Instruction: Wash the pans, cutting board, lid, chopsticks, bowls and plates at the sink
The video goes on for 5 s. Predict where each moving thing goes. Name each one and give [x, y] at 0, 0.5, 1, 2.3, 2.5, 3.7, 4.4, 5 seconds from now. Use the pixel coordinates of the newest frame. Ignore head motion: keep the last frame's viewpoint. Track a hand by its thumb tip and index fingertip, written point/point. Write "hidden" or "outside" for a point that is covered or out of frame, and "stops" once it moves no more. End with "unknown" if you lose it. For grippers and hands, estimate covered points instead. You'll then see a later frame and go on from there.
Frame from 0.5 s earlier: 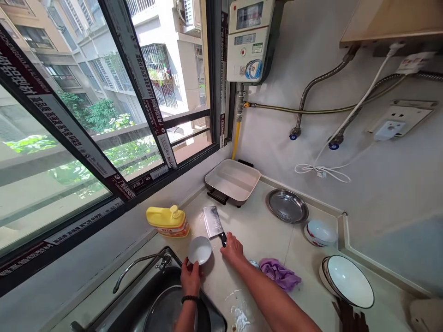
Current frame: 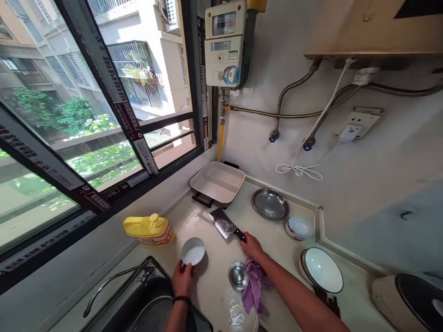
small white bowl with red pattern: [300, 226] [300, 226] [300, 226] outside outside outside outside outside
left hand: [190, 263]/[184, 257] [189, 272]/[183, 267] [185, 292]/[181, 289] outside unknown
right hand: [243, 243]/[241, 238] [265, 227]/[265, 221] [313, 230]/[309, 230] outside unknown

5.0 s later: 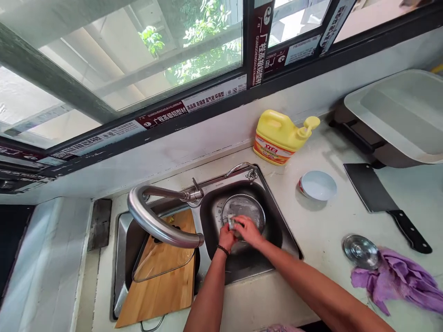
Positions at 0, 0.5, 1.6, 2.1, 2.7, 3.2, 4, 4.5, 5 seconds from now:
small white bowl with red pattern: [318, 186] [318, 186] [318, 186] [317, 185] [253, 223] [219, 225] [234, 239] [236, 242] [227, 237]
small white bowl with red pattern: [234, 229] [238, 221] [242, 218] [235, 216] stops
small grey dishcloth: [232, 222] [249, 225] hidden hidden [263, 224] [256, 222] [232, 246] [233, 245] [247, 234]
left hand: [238, 226]/[236, 224] [241, 226]/[242, 229] [236, 219]/[233, 211] [306, 187]/[294, 177] [246, 224]/[241, 215] [224, 229]/[215, 219] [226, 228]/[230, 230] [229, 228]/[237, 235] [224, 238]/[219, 227]
right hand: [235, 222]/[230, 218] [245, 210]/[244, 213] [249, 210]/[247, 208] unknown

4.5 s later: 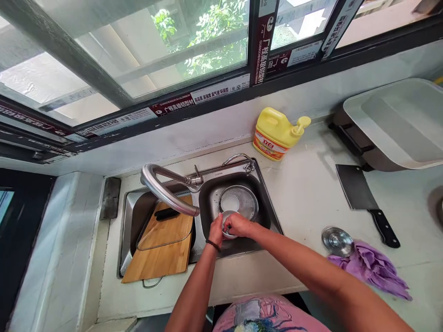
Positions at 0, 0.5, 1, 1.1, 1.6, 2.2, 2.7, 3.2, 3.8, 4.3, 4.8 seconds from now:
small white bowl with red pattern: [229, 224] [222, 221] [238, 206] [242, 199] [245, 199] [290, 189] [298, 192] stops
small white bowl with red pattern: [230, 203] [230, 203] [231, 203] [231, 203] [229, 202] [233, 202] [234, 203] [224, 206] [228, 210] [229, 215] [233, 206]
small grey dishcloth: [226, 228] [240, 220] hidden hidden hidden [249, 209] [249, 209] [238, 206] [231, 210] [232, 213] [242, 213]
left hand: [224, 212]/[230, 219] [219, 221]/[215, 212] [226, 204]/[226, 201] [228, 205]/[224, 199] [230, 206]/[230, 204] [228, 201]/[226, 197] [231, 207]/[227, 198] [220, 207]/[217, 199] [225, 203]/[225, 203] [225, 207]/[226, 209] [225, 206]/[227, 195]
right hand: [230, 228]/[226, 230] [241, 226]/[238, 216] [245, 210]/[242, 199] [250, 208]/[246, 193] [248, 206]/[246, 196] [293, 198]/[294, 189] [314, 198]/[308, 202] [240, 217]/[234, 208] [229, 213]/[224, 219] [230, 230]/[228, 228] [241, 215]/[241, 208]

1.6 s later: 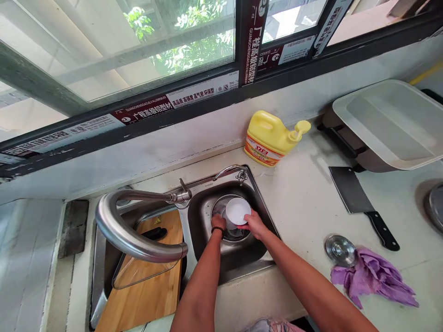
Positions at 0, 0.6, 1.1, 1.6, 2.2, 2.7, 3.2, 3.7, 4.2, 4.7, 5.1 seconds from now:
small white bowl with red pattern: [238, 211] [287, 198] [295, 201] stops
small white bowl with red pattern: [221, 214] [226, 215] [226, 215] [216, 221] [221, 225] [223, 231] [225, 219] [225, 225] [293, 201] [297, 194] [297, 194]
small grey dishcloth: hidden [243, 220] [243, 220] [232, 218] [224, 224] [226, 227] [236, 225] hidden hidden hidden hidden
left hand: [222, 219]/[222, 216] [220, 214]/[218, 209] [223, 220]/[219, 210] [212, 222]/[207, 213] [217, 218]/[217, 217] [218, 222]/[219, 223] [217, 220]/[218, 207] [217, 232]/[220, 217] [230, 231]/[224, 217] [218, 248]/[211, 233] [230, 247]/[222, 234]
right hand: [242, 219]/[239, 207] [290, 208]/[290, 197] [312, 207]/[305, 210] [235, 231]/[227, 221] [222, 229]/[217, 235] [225, 248]/[222, 246] [235, 229]/[235, 220] [236, 223]/[235, 209] [305, 210]/[299, 214] [311, 207]/[309, 199] [352, 222]/[358, 220]

